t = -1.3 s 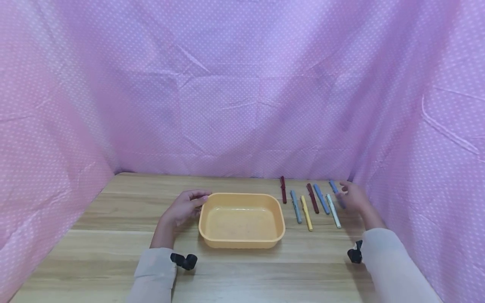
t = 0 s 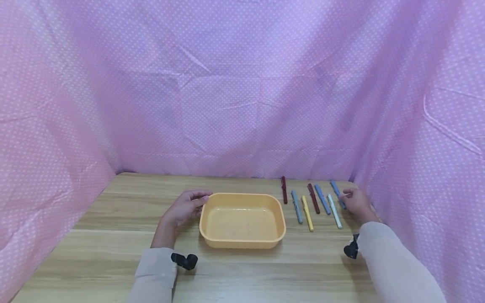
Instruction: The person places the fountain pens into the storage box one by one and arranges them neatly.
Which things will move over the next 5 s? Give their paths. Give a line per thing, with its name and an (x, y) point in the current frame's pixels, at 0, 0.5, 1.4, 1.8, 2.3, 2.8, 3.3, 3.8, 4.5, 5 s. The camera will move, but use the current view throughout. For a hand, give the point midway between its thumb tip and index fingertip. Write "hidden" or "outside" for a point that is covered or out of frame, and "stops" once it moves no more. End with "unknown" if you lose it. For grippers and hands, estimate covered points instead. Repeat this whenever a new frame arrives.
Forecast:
blue fountain pen: (338, 194) (338, 194) (338, 195) (339, 194) (340, 194) (337, 191) (335, 187) (335, 185) (330, 179) (325, 177)
right hand: (344, 196) (343, 197) (343, 198) (344, 198) (343, 197) (338, 192) (332, 192) (335, 188) (329, 181) (326, 181)

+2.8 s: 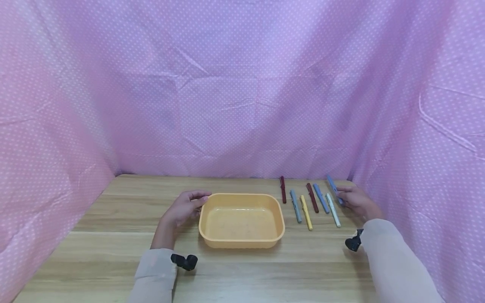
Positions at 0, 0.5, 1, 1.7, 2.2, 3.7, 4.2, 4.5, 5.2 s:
blue fountain pen: (335, 190) (334, 186) (334, 184) (328, 178) (323, 176) (304, 180) (296, 179) (292, 179) (282, 181)
right hand: (336, 191) (330, 191) (334, 187) (327, 181) (325, 180) (305, 184) (297, 183) (292, 183) (283, 186)

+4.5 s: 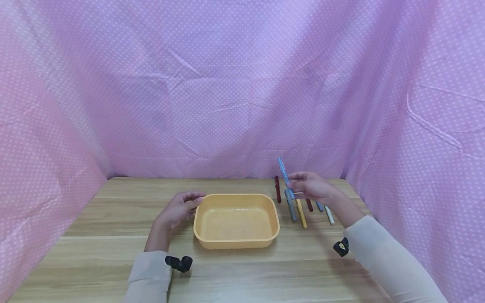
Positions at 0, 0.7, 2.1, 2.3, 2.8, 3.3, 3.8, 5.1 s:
blue fountain pen: (286, 178) (277, 181) (258, 195) (255, 198) (248, 204) (242, 209) (236, 212) (221, 219)
right hand: (287, 183) (278, 186) (258, 201) (255, 204) (248, 210) (242, 215) (236, 219) (219, 225)

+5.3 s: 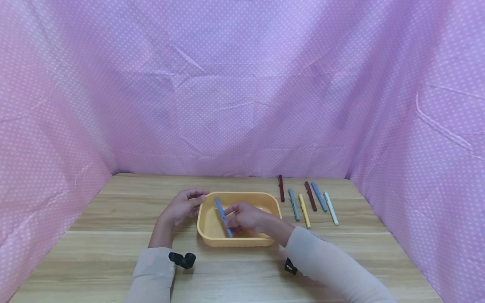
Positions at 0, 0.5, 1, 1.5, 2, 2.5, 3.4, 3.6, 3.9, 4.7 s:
blue fountain pen: (224, 218) (219, 218) (216, 219) (213, 219) (213, 218) (214, 219) stops
right hand: (221, 224) (216, 225) (211, 227) (207, 226) (208, 224) (209, 226) (212, 227) (214, 228) (215, 227) (221, 221)

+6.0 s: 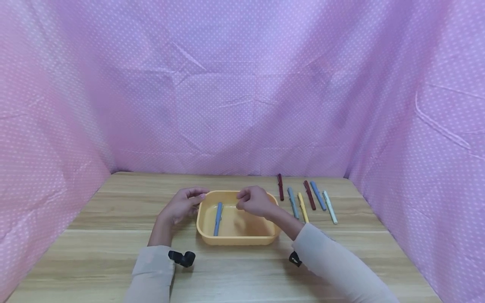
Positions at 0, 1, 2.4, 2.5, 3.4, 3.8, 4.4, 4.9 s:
right hand: (235, 205) (256, 189) (294, 181) (297, 182) (320, 185) (327, 189) (334, 197) (330, 204)

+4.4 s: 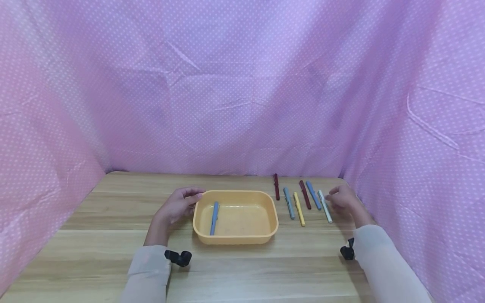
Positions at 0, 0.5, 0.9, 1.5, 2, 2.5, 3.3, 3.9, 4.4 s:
pale mint fountain pen: (325, 206) (325, 206) (325, 206) (326, 207) (329, 205) (328, 200) (319, 195) (312, 193) (305, 192)
right hand: (330, 197) (326, 203) (324, 203) (323, 205) (326, 202) (323, 196) (316, 190) (307, 186) (301, 186)

